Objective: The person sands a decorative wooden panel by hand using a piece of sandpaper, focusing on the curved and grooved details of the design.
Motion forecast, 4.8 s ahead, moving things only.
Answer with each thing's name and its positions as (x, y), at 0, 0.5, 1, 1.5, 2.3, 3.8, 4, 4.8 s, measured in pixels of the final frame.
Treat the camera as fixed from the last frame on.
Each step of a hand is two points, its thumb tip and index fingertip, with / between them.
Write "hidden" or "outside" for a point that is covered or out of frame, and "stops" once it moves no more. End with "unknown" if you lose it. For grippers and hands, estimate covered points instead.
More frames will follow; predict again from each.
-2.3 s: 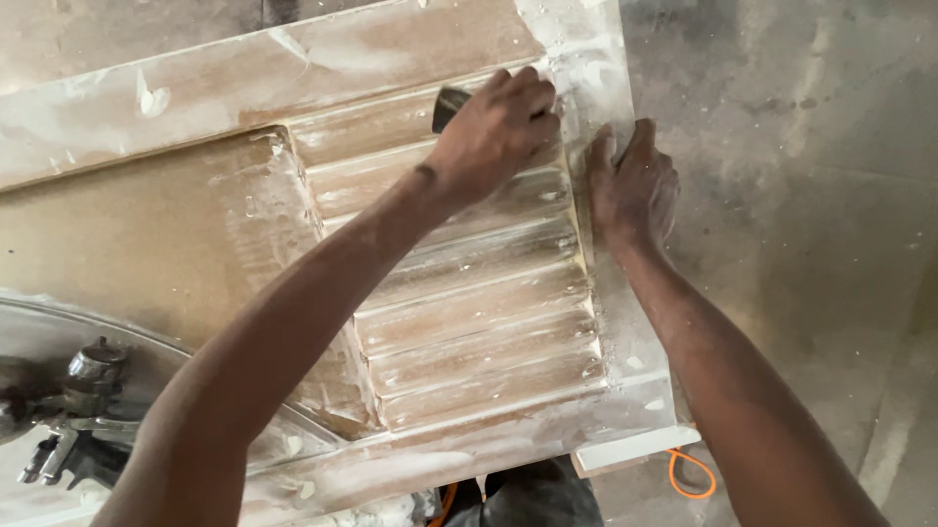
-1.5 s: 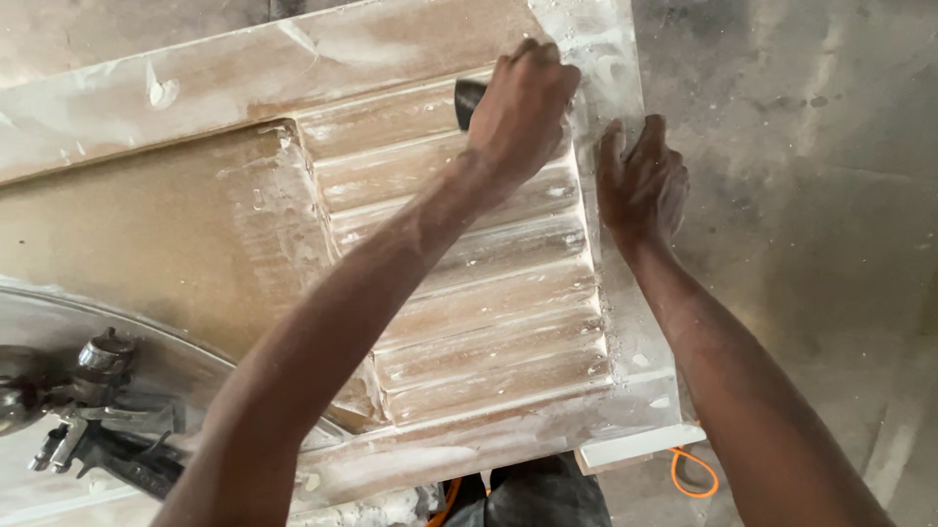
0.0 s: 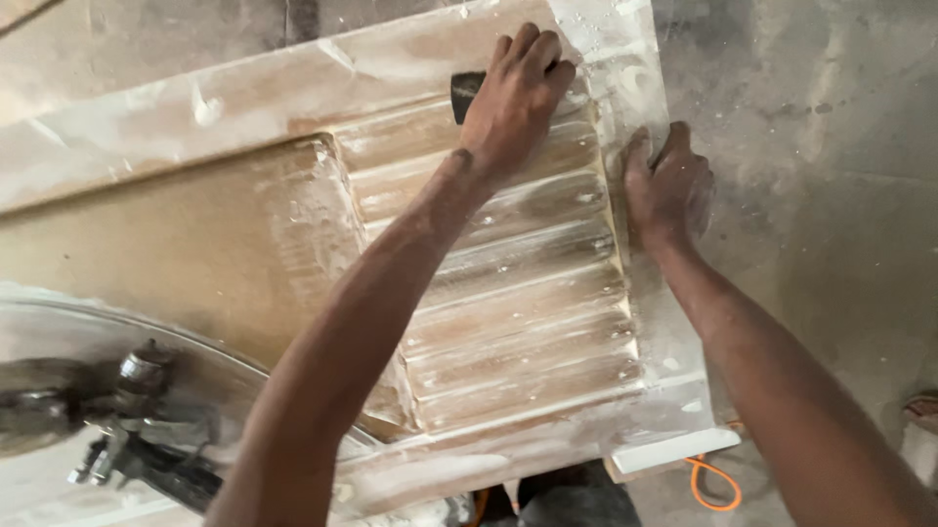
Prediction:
folded black sandpaper: (469, 95) (487, 87) (468, 73) (503, 61) (447, 86) hidden (340, 370) outside
left hand: (550, 78)/(557, 77) (567, 70)/(577, 65) (560, 71)/(564, 74) (622, 69)/(636, 74) (557, 55)/(567, 50) (300, 272)/(306, 258) (356, 361)/(345, 353) outside
right hand: (638, 133)/(658, 142) (638, 124)/(660, 138) (638, 129)/(658, 147) (641, 117)/(665, 126) (635, 133)/(652, 153) (640, 125)/(660, 125) (600, 189)/(645, 152) outside/(340, 520)

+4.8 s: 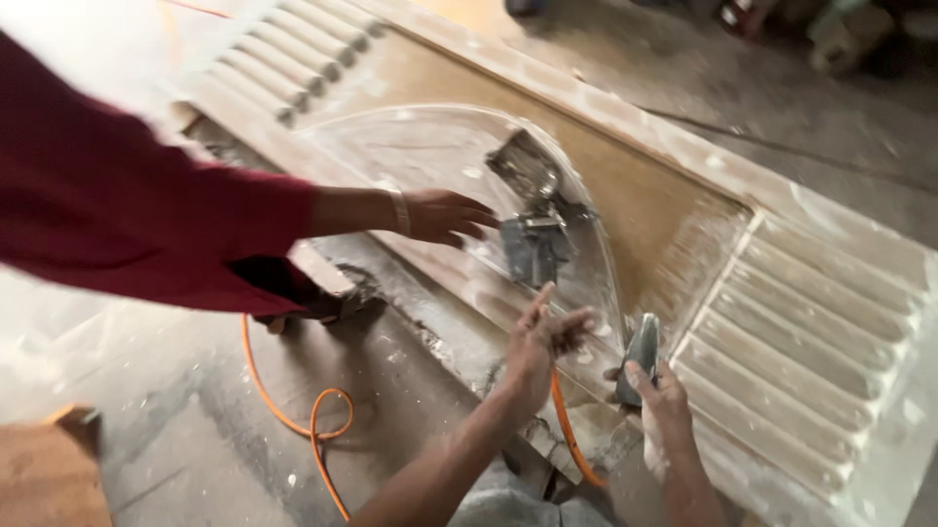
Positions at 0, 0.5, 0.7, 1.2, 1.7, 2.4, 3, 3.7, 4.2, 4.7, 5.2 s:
folded black sandpaper: (639, 360) (604, 428) (611, 427) (755, 445) outside outside (936, 155) (845, 124) (694, 98) (585, 39) outside
left hand: (550, 308)/(555, 292) (576, 397)/(577, 401) (568, 394)/(571, 396) (687, 449)/(695, 451) (853, 477)/(843, 432) outside (806, 265)/(780, 251) outside/(932, 291) (777, 185)/(768, 210) (610, 119)/(600, 140) (447, 15)/(426, 24)
right hand: (628, 362)/(626, 354) (610, 442)/(603, 437) (649, 447)/(642, 430) (770, 457)/(767, 410) outside outside (930, 155)/(907, 148) (843, 122)/(817, 124) (688, 98)/(668, 105) (580, 41)/(570, 51) outside

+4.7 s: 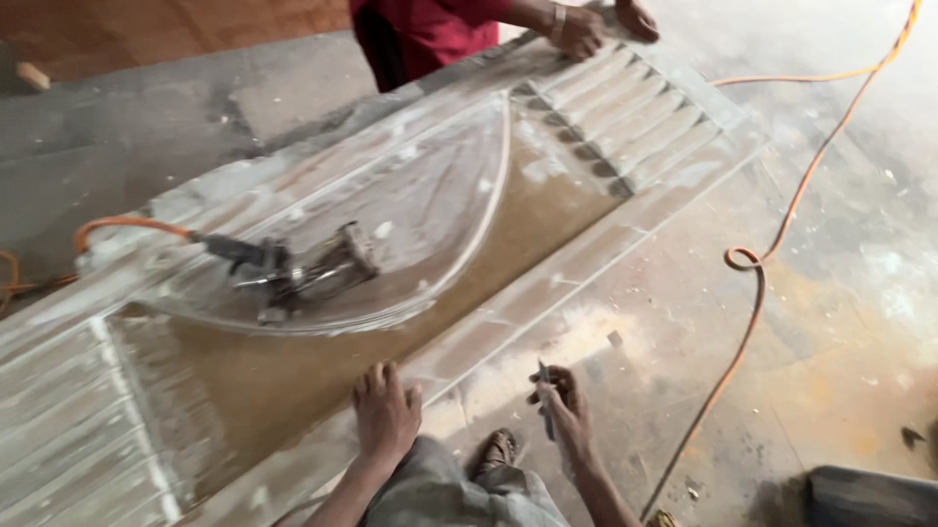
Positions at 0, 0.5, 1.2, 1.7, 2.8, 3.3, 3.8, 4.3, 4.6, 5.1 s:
folded black sandpaper: (547, 400) (710, 243) (769, 132) (728, 101) hidden (723, 116) (699, 116) (708, 116) (718, 110) (716, 107)
left hand: (418, 388)/(393, 364) (633, 235)/(623, 208) (778, 113)/(769, 135) (745, 99)/(723, 81) (679, 108)/(674, 103) (741, 116)/(739, 82) (737, 106)/(739, 95) (742, 100)/(751, 98) (749, 94)/(758, 90) (752, 93)/(760, 88)
right hand: (540, 389)/(538, 377) (705, 230)/(700, 227) (787, 104)/(752, 112) (778, 74)/(773, 77) (759, 72)/(767, 73) (774, 69)/(789, 56) (769, 75)/(782, 57) (766, 76)/(781, 60) (766, 87)/(785, 67) (771, 83)/(787, 62)

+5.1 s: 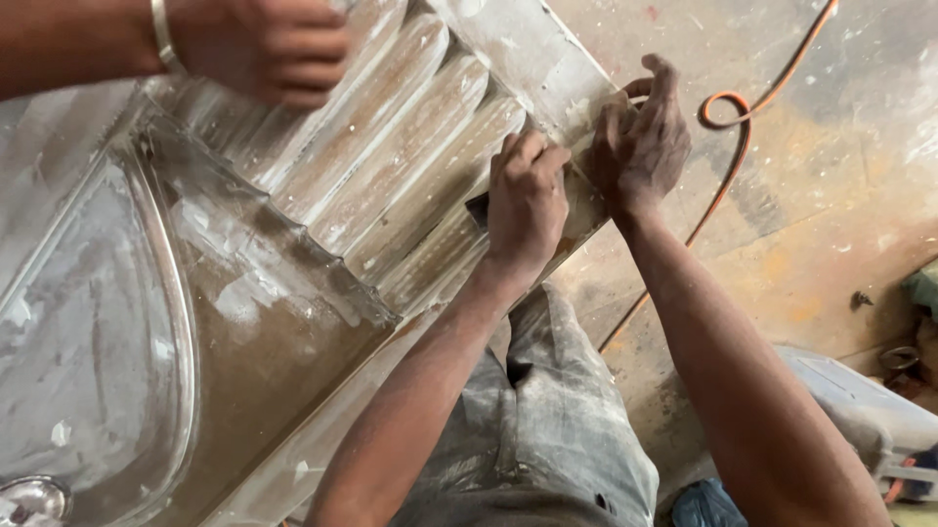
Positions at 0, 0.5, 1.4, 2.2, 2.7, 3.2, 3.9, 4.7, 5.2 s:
folded black sandpaper: (481, 209) (478, 222) (548, 169) (552, 172) (522, 159) (489, 173) (449, 191) (449, 183) (445, 171)
left hand: (553, 166)/(567, 159) (550, 178)/(551, 157) (555, 163)/(557, 159) (551, 165)/(554, 162) (543, 141)/(538, 134) (517, 198)/(533, 185) (514, 128)/(524, 126) (507, 129)/(528, 123) (522, 121)/(526, 141)

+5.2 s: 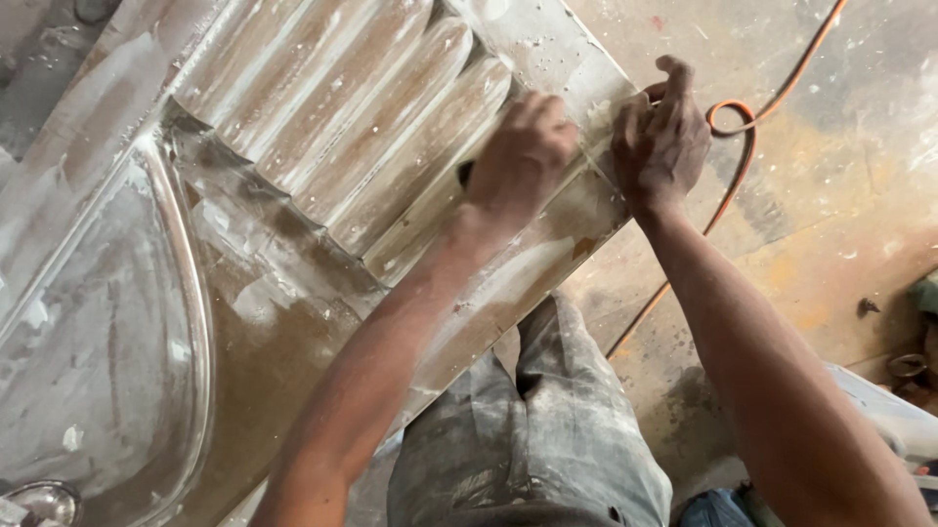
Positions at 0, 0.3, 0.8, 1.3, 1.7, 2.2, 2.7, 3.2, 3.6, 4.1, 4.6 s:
folded black sandpaper: (467, 173) (440, 161) (444, 167) (417, 172) (408, 205) (440, 226) (454, 207) (449, 232) (445, 254) (439, 285) (545, 243)
left hand: (545, 123)/(549, 143) (535, 117)/(542, 126) (535, 91)/(542, 90) (457, 171)/(537, 128) (484, 187)/(501, 165) (498, 192)/(541, 135) (518, 185)/(547, 131) (532, 200)/(534, 139) (344, 337)/(352, 340) (377, 245)/(388, 222) (494, 217)/(482, 193)
right hand: (633, 109)/(661, 66) (637, 109)/(662, 65) (640, 112)/(667, 67) (635, 100)/(658, 59) (634, 103)/(651, 65) (634, 105)/(645, 67) (634, 104)/(645, 69) (638, 105)/(648, 68) (638, 101)/(647, 64) (456, 303)/(446, 279) (556, 245)/(562, 236)

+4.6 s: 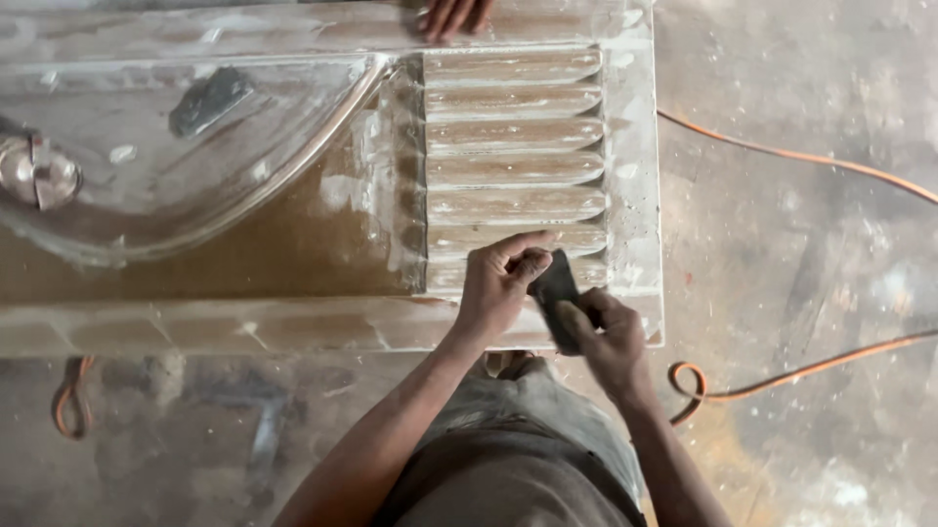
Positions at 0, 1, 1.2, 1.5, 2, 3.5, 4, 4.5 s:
folded black sandpaper: (558, 300) (601, 314) (616, 314) (592, 317) (593, 324) (680, 325) (684, 325) (686, 319)
left hand: (548, 258)/(553, 240) (605, 284)/(615, 269) (605, 314)/(601, 300) (585, 321)/(585, 316) (571, 323)/(570, 317) (666, 339)/(660, 288) (687, 344)/(673, 273) (674, 331)/(667, 327)
right hand: (562, 308)/(567, 309) (604, 328)/(594, 316) (613, 322)/(623, 304) (585, 341)/(601, 309) (590, 345)/(609, 293) (687, 341)/(680, 304) (713, 343)/(699, 296) (694, 341)/(679, 335)

